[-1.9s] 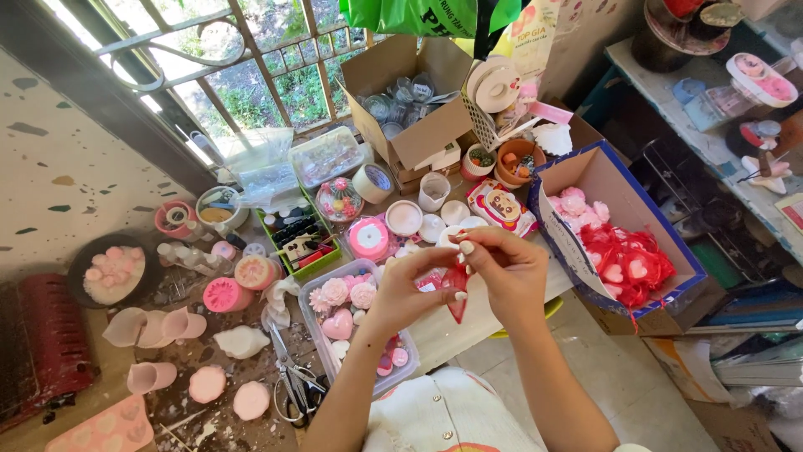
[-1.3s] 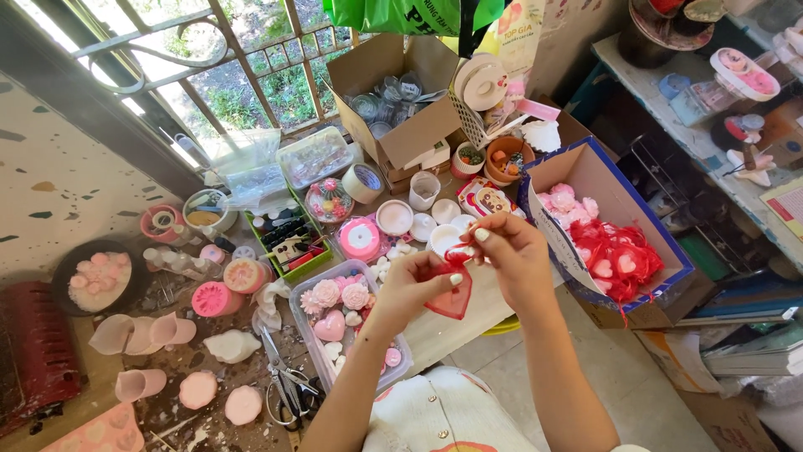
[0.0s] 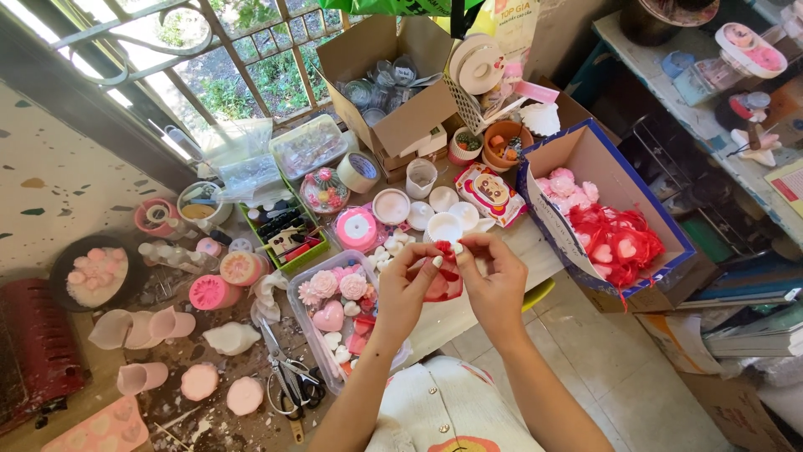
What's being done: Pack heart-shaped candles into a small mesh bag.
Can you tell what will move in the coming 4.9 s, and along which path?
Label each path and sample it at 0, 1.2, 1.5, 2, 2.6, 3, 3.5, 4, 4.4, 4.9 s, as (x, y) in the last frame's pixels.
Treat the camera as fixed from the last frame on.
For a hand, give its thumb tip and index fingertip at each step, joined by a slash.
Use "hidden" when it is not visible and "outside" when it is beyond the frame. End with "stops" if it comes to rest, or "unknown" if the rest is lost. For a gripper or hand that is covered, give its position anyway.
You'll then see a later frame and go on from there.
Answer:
red mesh bag with heart candle: (440, 276) (434, 278) (436, 276) (431, 271) (429, 271) (455, 272) (555, 231) hidden hidden hidden
red mesh drawstring bag: hidden hidden hidden hidden hidden (372, 320) (372, 320) (372, 320) (367, 317) (360, 330)
left hand: (436, 262)/(438, 255) (425, 257)/(428, 253) (424, 256)/(428, 251) (402, 247)/(408, 248) (391, 245)/(403, 246) (424, 242)/(429, 245) (454, 253)/(444, 242) (319, 290)/(314, 287) (288, 340)/(285, 340) (300, 356)/(307, 356)
right hand: (462, 249)/(463, 241) (451, 278)/(445, 265) (452, 268)/(455, 260) (486, 258)/(490, 250) (495, 265)/(499, 263) (506, 261)/(510, 248) (567, 229)/(565, 238) (503, 246)/(502, 238) (381, 327)/(378, 316) (376, 327)/(370, 315)

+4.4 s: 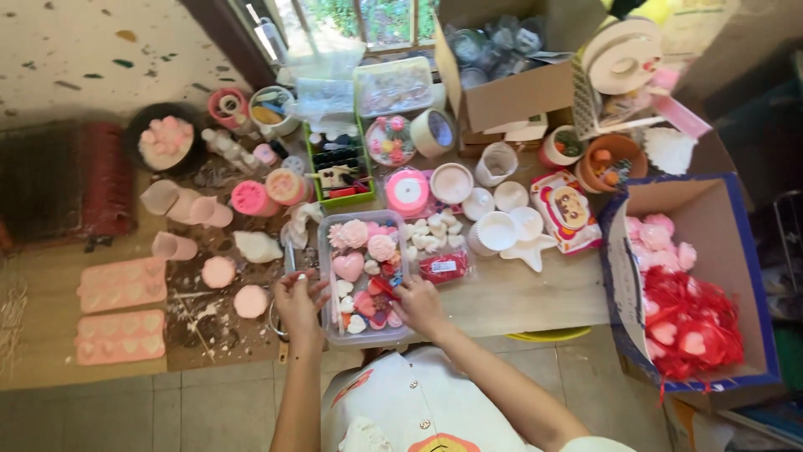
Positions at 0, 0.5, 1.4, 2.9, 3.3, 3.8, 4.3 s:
red mesh drawstring bag: (383, 288) (373, 294) (285, 299) (308, 323) (379, 327) (400, 323) (409, 293)
white heart-shaped candle: hidden hidden (370, 272) (359, 316) (409, 290) (405, 309) (409, 291)
left hand: (302, 277)/(300, 275) (310, 293)/(316, 295) (310, 310)/(298, 302) (321, 316)/(322, 294) (399, 300)/(406, 282) (404, 259)/(422, 271) (383, 244)/(410, 235)
right hand: (393, 302)/(395, 290) (390, 296)/(389, 282) (369, 276)/(379, 272) (384, 329)/(384, 305) (425, 295)/(423, 284) (415, 314)/(414, 291) (455, 272)/(452, 268)

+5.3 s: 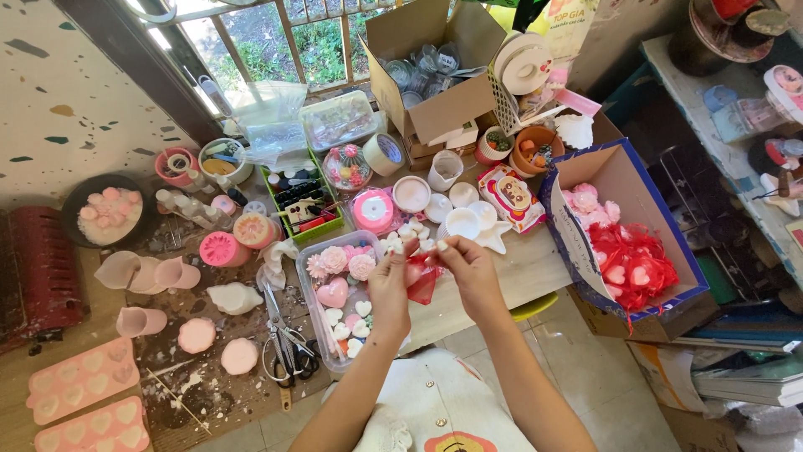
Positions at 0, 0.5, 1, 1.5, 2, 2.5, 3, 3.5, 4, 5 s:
red mesh drawstring bag: (422, 276) (423, 286) (429, 281) (444, 271) (438, 271) (436, 267) (432, 271) (431, 268) (425, 266) (428, 278)
white heart-shaped candle: hidden hidden hidden (443, 278) (441, 276) (440, 274) (436, 279) (434, 277) (428, 279) (431, 289)
left hand: (399, 251)/(414, 242) (420, 267)/(420, 241) (433, 274)/(422, 241) (434, 255)/(426, 237) (430, 239)/(432, 236) (420, 231)/(423, 232) (419, 232)/(426, 231) (415, 232)/(421, 234) (397, 230)/(404, 230) (431, 261)/(425, 249)
right hand: (446, 244)/(440, 250) (421, 267)/(424, 254) (442, 252)/(443, 253) (453, 230)/(452, 231) (445, 238)/(445, 238) (446, 240)/(438, 230) (445, 255)/(437, 251) (442, 241)/(438, 234) (464, 245)/(451, 235) (446, 259)/(443, 252)

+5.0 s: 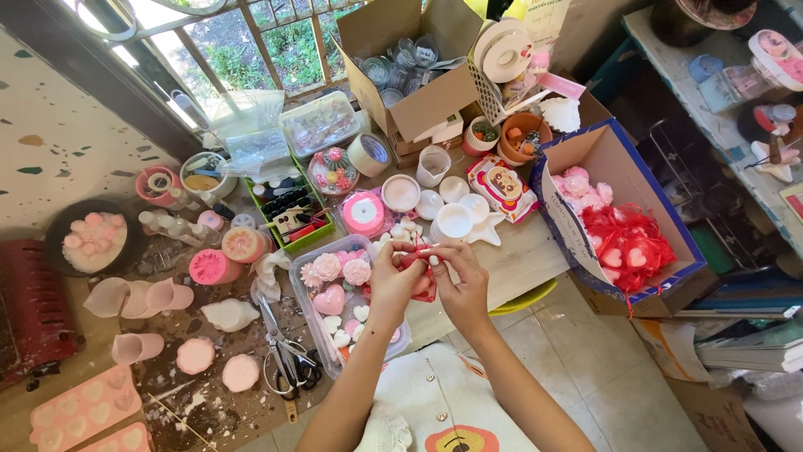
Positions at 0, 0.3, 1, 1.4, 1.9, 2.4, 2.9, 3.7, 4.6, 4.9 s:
red mesh drawstring bag: (420, 276) (425, 284) (423, 286) (420, 274) (448, 272) (455, 269) (457, 257) (598, 206) hidden hidden
white heart-shaped candle: (424, 287) (425, 290) (422, 286) (420, 284) (442, 275) (451, 277) (455, 263) (596, 200) hidden hidden
left hand: (420, 260)/(414, 248) (419, 249)/(422, 250) (421, 245)/(418, 249) (397, 237)/(405, 241) (380, 238)/(389, 240) (446, 240)/(454, 244) (432, 224)/(440, 229) (355, 281)/(350, 279) (362, 333)/(367, 335) (380, 321)/(378, 317)
right hand: (434, 258)/(430, 251) (441, 262)/(434, 257) (436, 272)/(431, 269) (455, 267)/(447, 259) (492, 258)/(484, 258) (502, 253)/(491, 250) (520, 258)/(513, 260) (659, 197)/(661, 194) (425, 268)/(417, 256) (425, 260)/(426, 255)

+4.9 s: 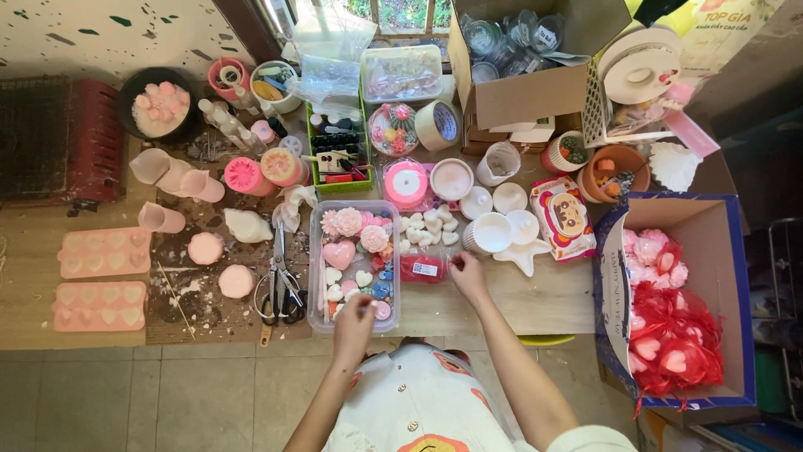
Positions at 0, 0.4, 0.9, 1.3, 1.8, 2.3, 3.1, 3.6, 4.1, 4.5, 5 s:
red mesh drawstring bag: (449, 262) (468, 255) (400, 265) (311, 256) (293, 257) (321, 257) (355, 256) (383, 261) (396, 279) (409, 281) (414, 283)
white heart-shaped candle: hidden hidden hidden (358, 283) (347, 294) (357, 277) (383, 272) (380, 271) (402, 297) (415, 300) (420, 296)
left hand: (375, 307)/(375, 302) (434, 292)/(431, 270) (393, 261)/(395, 255) (312, 256)/(316, 252) (283, 257)/(291, 249) (317, 255)/(318, 240) (366, 260)/(357, 255) (368, 257)/(386, 250) (384, 249)/(393, 247) (383, 241)/(391, 243) (371, 238)/(376, 244)
right hand: (450, 264)/(453, 259) (478, 263)/(486, 257) (409, 268)/(413, 256) (358, 288)/(361, 275) (347, 305)/(351, 282) (357, 299)/(372, 259) (383, 293)/(396, 270) (396, 280)/(397, 262) (418, 274)/(426, 251) (442, 264)/(438, 260) (471, 276)/(466, 271)

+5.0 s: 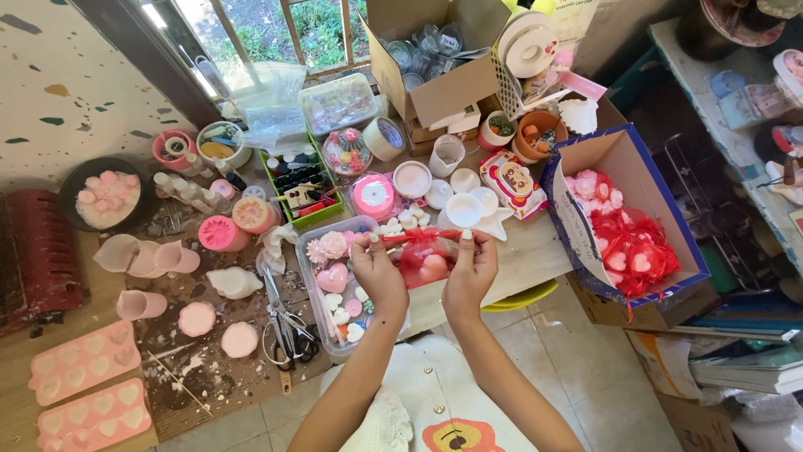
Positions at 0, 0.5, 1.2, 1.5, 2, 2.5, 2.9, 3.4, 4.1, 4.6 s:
red mesh drawstring bag: (424, 259) (426, 261) (427, 263) (428, 273) (430, 280) (434, 278) (432, 279) (431, 278) (433, 273) (431, 271)
white heart-shaped candle: (433, 267) (436, 267) (431, 280) (429, 286) (430, 291) (433, 289) (436, 286) (431, 285) (433, 277) (432, 276)
left hand: (375, 235)/(380, 240) (364, 236)/(370, 240) (444, 270)/(429, 260) (430, 259)/(426, 246) (429, 261)/(429, 243) (421, 264)/(427, 242) (430, 262)/(428, 248) (424, 270)/(432, 265) (424, 259)/(425, 239) (428, 255)/(429, 254)
right hand: (468, 234)/(462, 233) (478, 236)/(472, 236) (466, 227)/(461, 230) (458, 230)/(452, 230) (444, 263)/(451, 260) (444, 241)/(438, 233) (444, 236)/(437, 238) (448, 244)/(437, 249) (437, 257)/(431, 256) (436, 251)/(445, 250)

